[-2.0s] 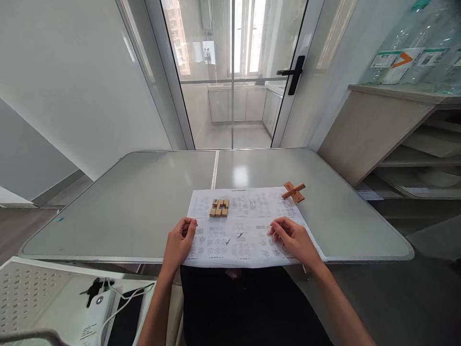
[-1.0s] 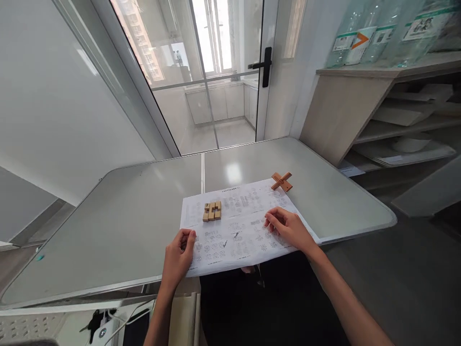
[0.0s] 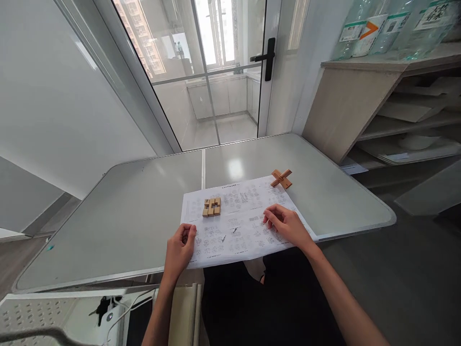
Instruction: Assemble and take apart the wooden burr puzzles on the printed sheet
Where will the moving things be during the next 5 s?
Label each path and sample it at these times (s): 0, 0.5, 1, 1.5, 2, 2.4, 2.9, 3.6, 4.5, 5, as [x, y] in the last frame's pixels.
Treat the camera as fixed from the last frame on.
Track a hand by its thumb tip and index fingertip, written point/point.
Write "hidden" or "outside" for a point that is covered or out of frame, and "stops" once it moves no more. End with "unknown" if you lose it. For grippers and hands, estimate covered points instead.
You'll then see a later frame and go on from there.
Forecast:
light wooden notched piece marked 3: [206, 208] [206, 208] [206, 208] [206, 208] [206, 208] [206, 208] [206, 208] [206, 208] [238, 218] [230, 213]
light wooden notched piece marked 2: [212, 207] [212, 207] [212, 207] [212, 207] [212, 207] [212, 207] [212, 207] [212, 207] [248, 209] [251, 201]
light wooden notched piece marked 1: [218, 206] [218, 206] [218, 206] [218, 206] [218, 206] [218, 206] [218, 206] [218, 206] [252, 211] [256, 211]
left hand: [197, 227]/[196, 236] [196, 224]/[195, 233] [198, 222]/[195, 229] [199, 223]/[196, 230] [199, 223]/[196, 229] [198, 221]/[195, 227] [198, 220]/[194, 226] [214, 214]/[204, 208] [252, 231]/[247, 199] [242, 215]/[228, 197]
right hand: [265, 211]/[266, 219] [266, 207]/[266, 216] [267, 205]/[267, 214] [267, 203]/[267, 212] [268, 203]/[267, 211] [268, 205]/[268, 212] [268, 205]/[268, 211] [267, 205]/[267, 214] [267, 214]/[264, 207] [256, 220]/[256, 196]

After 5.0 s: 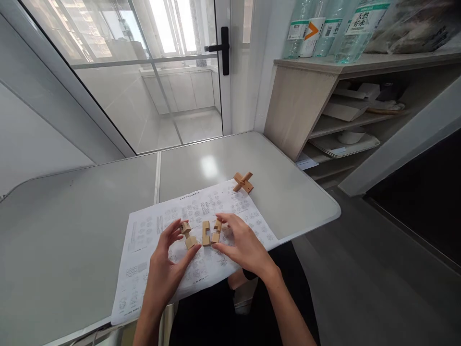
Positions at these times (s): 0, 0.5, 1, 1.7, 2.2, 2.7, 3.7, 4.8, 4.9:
light wooden notched piece marked 3: [189, 235] [207, 231] [218, 236] [236, 232] [239, 232] [238, 250] [217, 244] [187, 230] [191, 230]
light wooden notched piece marked 1: [217, 231] [239, 244] [234, 241] [222, 247] [210, 237] [213, 239] [216, 252] [187, 238] [191, 237]
left hand: [198, 242]/[181, 220] [221, 238]/[202, 214] [223, 247]/[215, 220] [211, 240]/[207, 224] [217, 244]/[217, 230] [219, 246]/[215, 219] [213, 246]/[216, 228] [191, 235]/[184, 224] [194, 235]/[191, 223]
right hand: [215, 245]/[213, 216] [244, 260]/[243, 225] [232, 262]/[242, 223] [221, 270]/[230, 229] [228, 254]/[228, 233] [236, 251]/[232, 245] [226, 249]/[221, 240] [224, 246]/[222, 243] [221, 247]/[219, 243]

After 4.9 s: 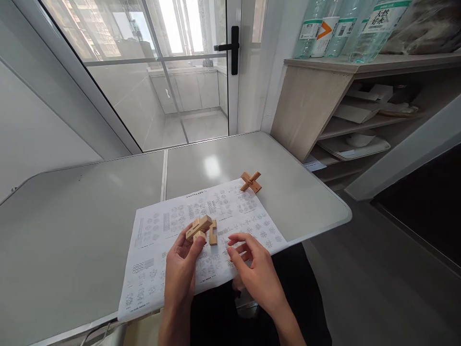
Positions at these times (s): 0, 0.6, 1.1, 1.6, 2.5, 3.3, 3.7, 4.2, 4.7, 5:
light wooden notched piece marked 3: [198, 228] [219, 233] [201, 231] [203, 231] [224, 239] [229, 251] [229, 248] [250, 227] [261, 204] [259, 202]
light wooden notched piece marked 2: [213, 234] [231, 242] [236, 232] [238, 234] [227, 241] [237, 254] [235, 249] [250, 227] [261, 204] [259, 202]
light wooden notched piece marked 1: [199, 235] [219, 241] [202, 238] [204, 239] [226, 246] [234, 250] [233, 248] [250, 227] [261, 204] [259, 202]
left hand: [203, 232]/[198, 221] [226, 250]/[217, 226] [214, 246]/[196, 223] [215, 247]/[197, 223] [236, 260]/[221, 230] [244, 266]/[231, 232] [241, 263]/[230, 229] [156, 255]/[149, 241] [149, 254]/[141, 240] [149, 253]/[144, 239]
right hand: [229, 245]/[227, 241] [228, 243]/[225, 238] [241, 237]/[234, 230] [244, 238]/[235, 232] [231, 250]/[215, 247] [246, 238]/[241, 263] [243, 237]/[240, 252] [257, 224]/[256, 232] [263, 201]/[267, 209] [266, 203]/[269, 212]

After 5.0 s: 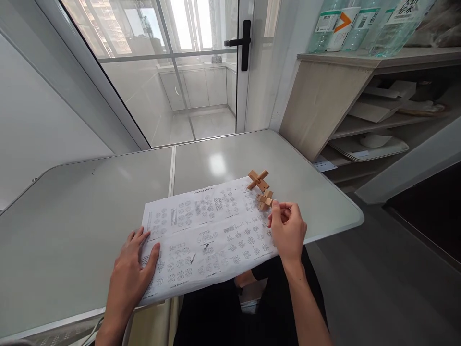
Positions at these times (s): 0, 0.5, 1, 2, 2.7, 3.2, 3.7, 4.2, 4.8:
right hand: [274, 201]/[276, 210] [240, 217]/[247, 230] [243, 215]/[248, 229] [241, 217]/[247, 230] [240, 218]/[247, 232] [242, 218]/[248, 232] [242, 217]/[249, 230] [243, 216]/[250, 229] [245, 207]/[243, 214]

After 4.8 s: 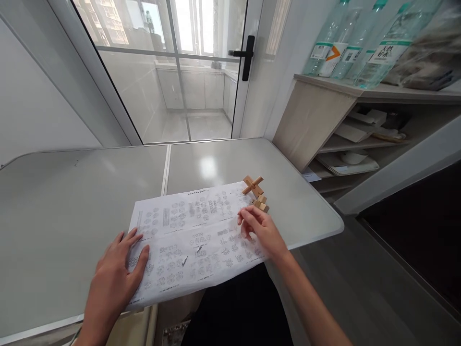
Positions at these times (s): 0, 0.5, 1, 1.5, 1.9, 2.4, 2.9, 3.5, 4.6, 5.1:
brown wooden cross puzzle: [253, 186] [253, 186] [250, 186] [212, 209] [215, 213] [215, 217] [218, 222] [216, 221] [220, 217] [220, 217]
brown notched wooden slat: [253, 186] [253, 186] [250, 187] [214, 208] [217, 212] [216, 218] [219, 223] [217, 221] [221, 219] [220, 219]
left hand: [147, 247]/[145, 235] [145, 251]/[141, 236] [142, 254]/[139, 239] [201, 235]/[182, 198] [221, 223]/[217, 191] [218, 227]/[216, 202] [222, 235]/[218, 210] [220, 231]/[217, 206] [227, 236]/[222, 201] [227, 235]/[222, 203]
right hand: [243, 209]/[240, 216] [262, 176]/[258, 173] [262, 181]/[260, 188] [225, 200]/[223, 207] [232, 204]/[228, 211] [235, 208]/[230, 215] [242, 213]/[234, 221] [240, 213]/[231, 221] [234, 216]/[235, 221] [234, 216]/[236, 220]

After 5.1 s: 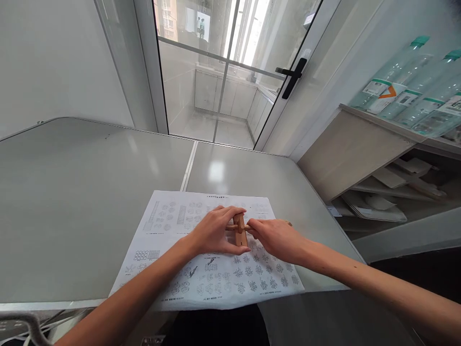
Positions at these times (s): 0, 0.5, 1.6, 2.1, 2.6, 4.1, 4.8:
brown notched wooden slat: [240, 231] [240, 232] [240, 230] [226, 206] [219, 206] [207, 202] [207, 202]
left hand: [248, 252]/[249, 215] [248, 253]/[249, 216] [252, 250]/[247, 213] [238, 211]/[224, 189] [227, 208]/[215, 190] [246, 249]/[251, 209] [241, 240]/[252, 218]
right hand: [256, 232]/[257, 237] [261, 235]/[256, 238] [262, 226]/[258, 231] [261, 226]/[258, 230] [255, 228]/[258, 232] [246, 224]/[250, 237] [246, 232]/[261, 247]

